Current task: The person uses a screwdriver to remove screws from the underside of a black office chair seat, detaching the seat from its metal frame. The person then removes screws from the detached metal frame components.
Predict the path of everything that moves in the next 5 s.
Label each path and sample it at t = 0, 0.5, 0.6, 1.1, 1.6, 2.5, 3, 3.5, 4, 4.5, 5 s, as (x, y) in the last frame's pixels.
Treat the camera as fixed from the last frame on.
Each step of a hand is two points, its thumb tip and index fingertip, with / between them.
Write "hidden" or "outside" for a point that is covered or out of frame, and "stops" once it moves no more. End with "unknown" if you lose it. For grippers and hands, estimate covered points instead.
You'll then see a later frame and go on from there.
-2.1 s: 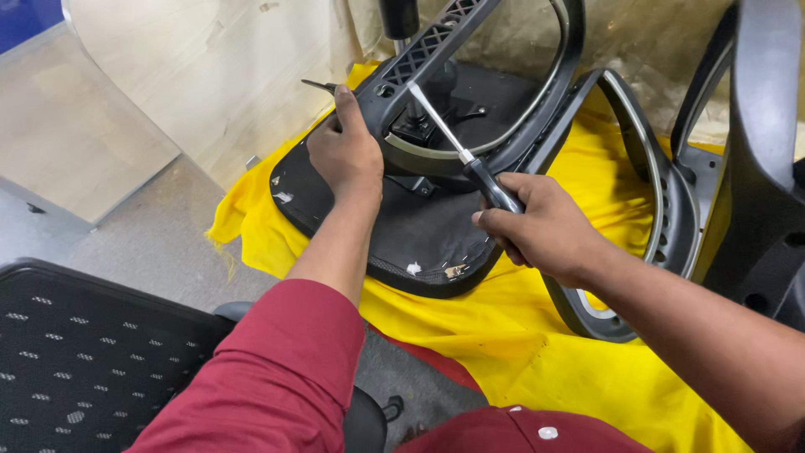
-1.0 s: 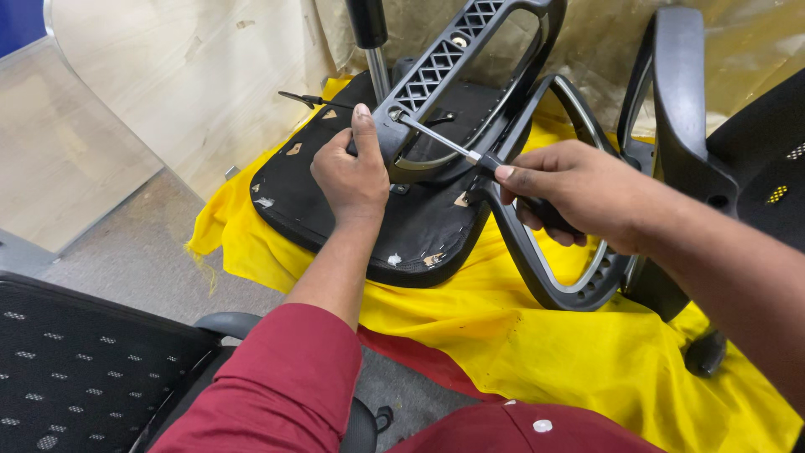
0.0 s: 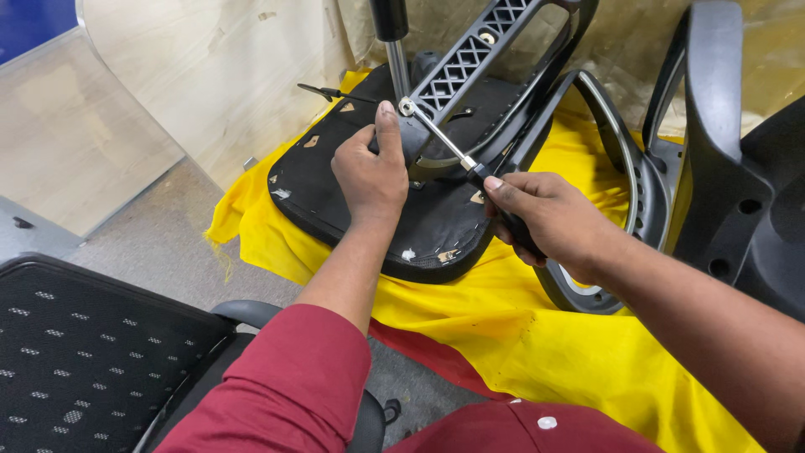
long flathead screwdriver with black handle: (475, 171) (465, 173) (461, 171) (475, 164) (502, 170) (526, 192) (598, 211) (627, 223) (602, 188) (532, 114) (525, 138)
black plastic loop armrest with lattice bar: (484, 42) (449, 35) (439, 36) (426, 33) (421, 25) (421, 35) (421, 35) (421, 35) (429, 19) (468, 72) (491, 137)
small metal washer: (406, 107) hidden hidden hidden hidden hidden (548, 243) (571, 249) hidden hidden hidden
left hand: (391, 104)/(396, 139) (399, 102)/(388, 134) (395, 101)/(385, 134) (382, 94)/(378, 124) (364, 87)/(372, 116) (431, 171)/(425, 166) (543, 244)/(547, 245) (494, 234)/(481, 218) (415, 105)/(397, 110) (467, 222)/(429, 151) (469, 174)/(459, 194)
right hand: (490, 181)/(491, 219) (479, 181)/(481, 221) (475, 178)/(478, 218) (489, 179)/(479, 216) (512, 183)/(497, 218) (534, 200)/(521, 227) (547, 245)/(566, 243) (588, 245)/(603, 242) (563, 217)/(570, 216) (500, 147)/(499, 149) (480, 168)/(480, 159)

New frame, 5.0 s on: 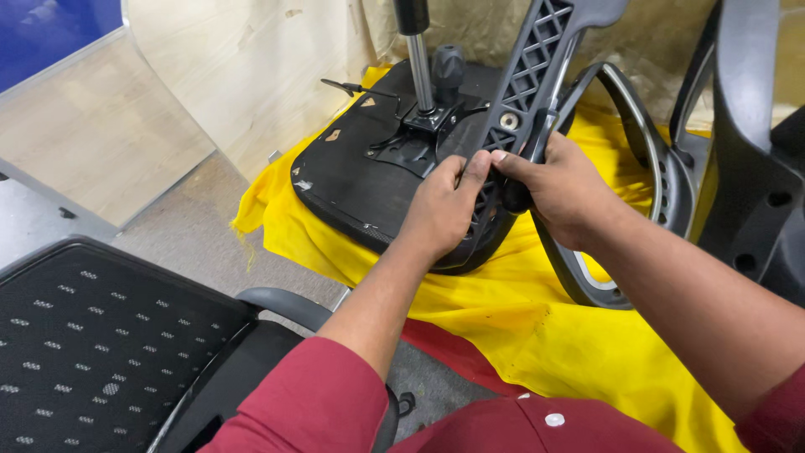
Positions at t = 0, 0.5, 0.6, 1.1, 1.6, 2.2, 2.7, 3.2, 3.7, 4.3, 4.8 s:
long flathead screwdriver with black handle: (543, 123) (593, 181) (608, 173) (645, 157) (667, 127) (636, 127) (659, 90) (672, 116) (644, 110) (613, 76) (648, 82)
black plastic loop armrest with lattice bar: (508, 121) (518, 81) (526, 90) (535, 106) (549, 129) (524, 98) (548, 123) (535, 107) (538, 92) (533, 74) (522, 94)
left hand: (486, 161)/(476, 181) (506, 113)/(509, 125) (513, 122)/(513, 120) (523, 111)/(533, 131) (536, 125)/(545, 148) (509, 92)/(523, 127) (534, 118)/(544, 150) (519, 107)/(529, 141) (521, 85)/(532, 125) (518, 77)/(528, 110) (505, 88)/(519, 129)
right hand: (498, 154)/(497, 145) (600, 224)/(607, 194) (618, 215)/(626, 176) (693, 164)/(670, 159) (723, 111)/(714, 116) (683, 141)/(674, 118) (680, 94)/(666, 89) (720, 102)/(706, 112) (692, 138)/(667, 103) (697, 118)/(660, 98) (684, 92)/(673, 65)

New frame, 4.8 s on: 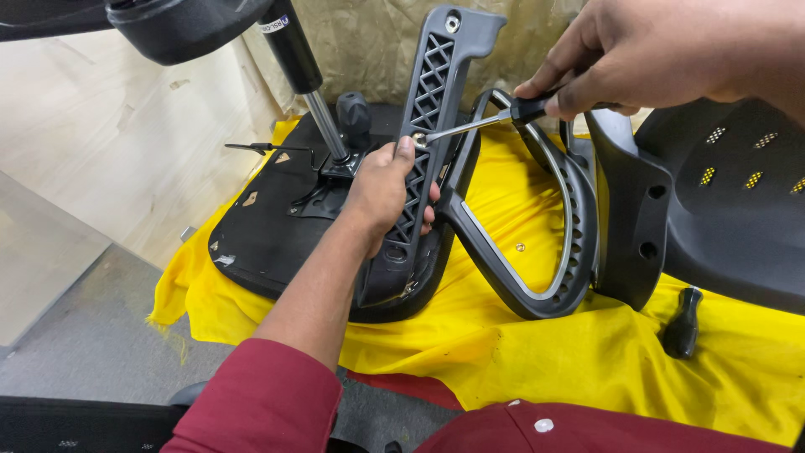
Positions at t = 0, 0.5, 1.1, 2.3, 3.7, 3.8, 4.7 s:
long flathead screwdriver with black handle: (523, 111) (550, 124) (550, 147) (536, 143) (482, 128) (484, 129) (523, 144)
black plastic loop armrest with lattice bar: (419, 141) (435, 160) (434, 164) (445, 160) (425, 136) (425, 135) (419, 164)
left hand: (406, 133)/(428, 166) (422, 154)/(444, 181) (422, 158)/(439, 184) (433, 153)/(453, 175) (413, 131)/(432, 158) (415, 132)/(433, 157) (407, 158)/(426, 183)
right hand: (552, 116)/(538, 93) (583, 99)/(572, 103) (571, 127)/(571, 144) (577, 125)/(567, 125) (571, 143)/(574, 143) (556, 141)/(557, 140) (559, 141)/(546, 123)

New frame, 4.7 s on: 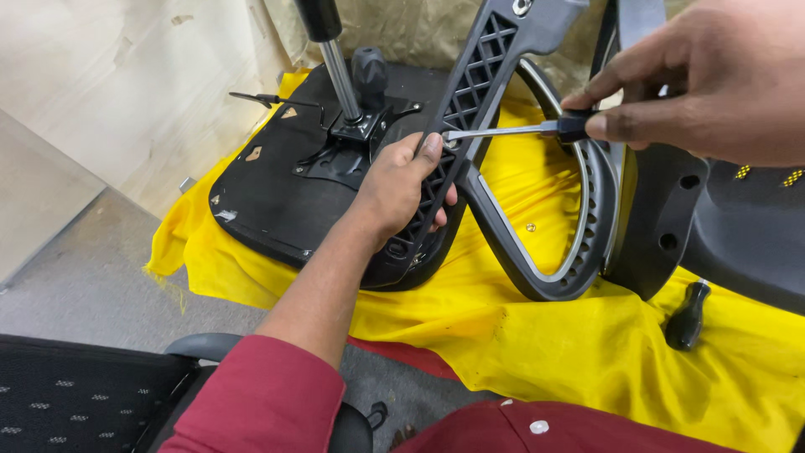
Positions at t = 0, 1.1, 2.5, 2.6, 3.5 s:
long flathead screwdriver with black handle: (566, 126) (649, 124) (619, 132) (619, 127) (631, 167)
black plastic loop armrest with lattice bar: (450, 140) (466, 177) (497, 182) (496, 176) (483, 203)
left hand: (438, 132)/(455, 161) (518, 77)/(517, 106) (548, 107)/(551, 99) (545, 96)/(548, 90) (563, 43)/(560, 117)
right hand: (609, 126)/(595, 105) (676, 141)/(670, 118) (631, 157)/(638, 161) (623, 142)/(630, 142) (648, 222)/(645, 174)

